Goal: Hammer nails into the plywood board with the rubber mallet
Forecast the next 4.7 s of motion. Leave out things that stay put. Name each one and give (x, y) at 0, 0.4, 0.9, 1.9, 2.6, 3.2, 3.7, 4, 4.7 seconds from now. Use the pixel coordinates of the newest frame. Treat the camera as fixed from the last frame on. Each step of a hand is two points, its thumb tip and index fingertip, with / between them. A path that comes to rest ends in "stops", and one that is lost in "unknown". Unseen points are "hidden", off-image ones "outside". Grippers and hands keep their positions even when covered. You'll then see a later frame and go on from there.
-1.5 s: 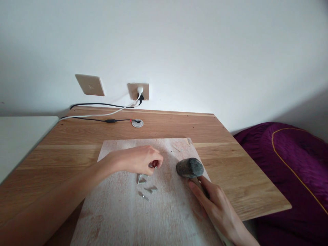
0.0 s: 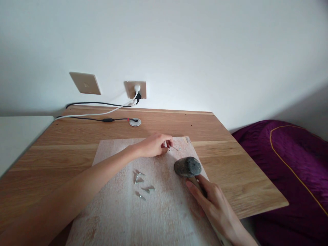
rubber mallet: (195, 181) (195, 181) (195, 181) (195, 181) (195, 181) (195, 182) (196, 168) (190, 166) (193, 166)
right hand: (188, 181)/(187, 189) (188, 182)/(188, 190) (187, 181)/(189, 191) (187, 182)/(189, 191) (187, 182)/(188, 190) (186, 182)/(190, 191) (185, 165)/(189, 175) (179, 157)/(183, 167) (182, 159)/(187, 169)

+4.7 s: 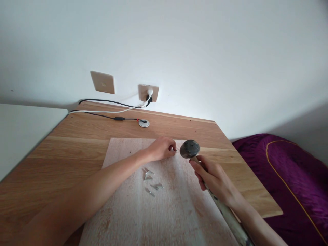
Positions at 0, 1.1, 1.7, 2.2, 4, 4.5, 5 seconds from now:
rubber mallet: (200, 167) (198, 164) (196, 170) (195, 180) stops
left hand: (172, 152)/(174, 153) (170, 152)/(173, 154) (170, 152)/(174, 154) (170, 153)/(174, 154) (164, 146)/(165, 146) (164, 146)/(165, 147) (146, 173)/(149, 172)
right hand: (190, 160)/(194, 171) (187, 157)/(189, 166) (188, 163)/(190, 173) (188, 175)/(189, 187) unknown

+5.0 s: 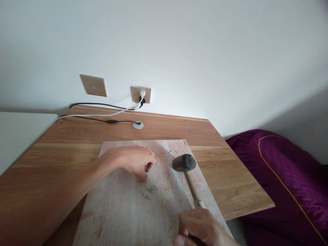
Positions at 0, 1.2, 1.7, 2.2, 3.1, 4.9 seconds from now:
rubber mallet: (190, 181) (189, 179) (189, 179) (190, 179) (189, 162) (185, 163)
small steel nail: (145, 173) (160, 151) (161, 150) stops
left hand: (141, 176)/(144, 175) (157, 151)/(160, 156) (159, 150)/(165, 155) (160, 150)/(163, 153) (161, 152)/(166, 147) (160, 152)/(167, 145)
right hand: (175, 225)/(184, 241) (182, 177)/(184, 182) (182, 176)/(184, 183) (183, 176)/(184, 183) (179, 157)/(181, 164) (176, 158)/(177, 165)

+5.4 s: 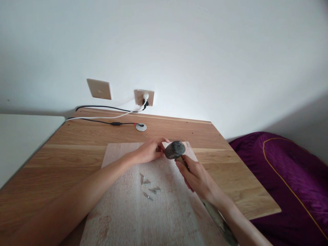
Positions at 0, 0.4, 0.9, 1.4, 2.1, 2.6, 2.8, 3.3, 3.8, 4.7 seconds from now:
rubber mallet: (186, 167) (188, 165) (192, 163) (184, 164) (186, 177) stops
small steel nail: (143, 181) (143, 181) (143, 181) (143, 181) (143, 181) (145, 179) (148, 176) (157, 150) stops
left hand: (162, 153)/(170, 146) (164, 154)/(170, 148) (164, 155)/(168, 149) (163, 153)/(169, 148) (144, 183)/(146, 177) (142, 177)/(143, 184) (143, 178)/(144, 182) (156, 152)/(161, 154) stops

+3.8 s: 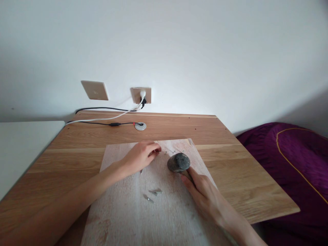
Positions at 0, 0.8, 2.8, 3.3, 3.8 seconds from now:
rubber mallet: (189, 178) (189, 178) (174, 166) (179, 162) (201, 154)
left hand: (156, 152)/(161, 154) (157, 154)/(161, 156) (154, 154)/(162, 145) stops
right hand: (182, 177)/(183, 184) (183, 176)/(183, 183) (169, 163)/(172, 169) (171, 162)/(173, 168) (186, 157)/(186, 163)

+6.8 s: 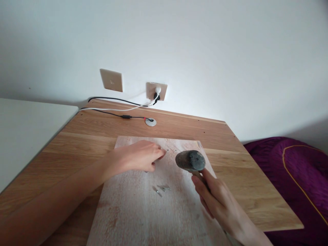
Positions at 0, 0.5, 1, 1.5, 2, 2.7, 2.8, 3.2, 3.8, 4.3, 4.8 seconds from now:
rubber mallet: (199, 177) (192, 182) (192, 181) (192, 181) (193, 181) (193, 181) (193, 181) (192, 181) (193, 180) (192, 181) (184, 163)
small steel nail: hidden hidden (151, 163) (156, 157) (158, 147) stops
left hand: (150, 162)/(156, 163) (142, 153)/(149, 155) (147, 165)/(151, 163) (151, 158)/(155, 161) (156, 148)/(158, 152) (156, 149)/(158, 151) (156, 149)/(158, 151) (155, 150)/(158, 152) (159, 151)/(158, 152) stops
right hand: (192, 177)/(191, 184) (186, 182)/(184, 184) (187, 183)/(183, 183) (187, 183)/(183, 178) (187, 182)/(184, 184) (186, 181)/(185, 186) (186, 181)/(185, 185) (186, 181)/(184, 185) (186, 181)/(184, 186) (185, 181)/(185, 188) (175, 159)/(177, 166)

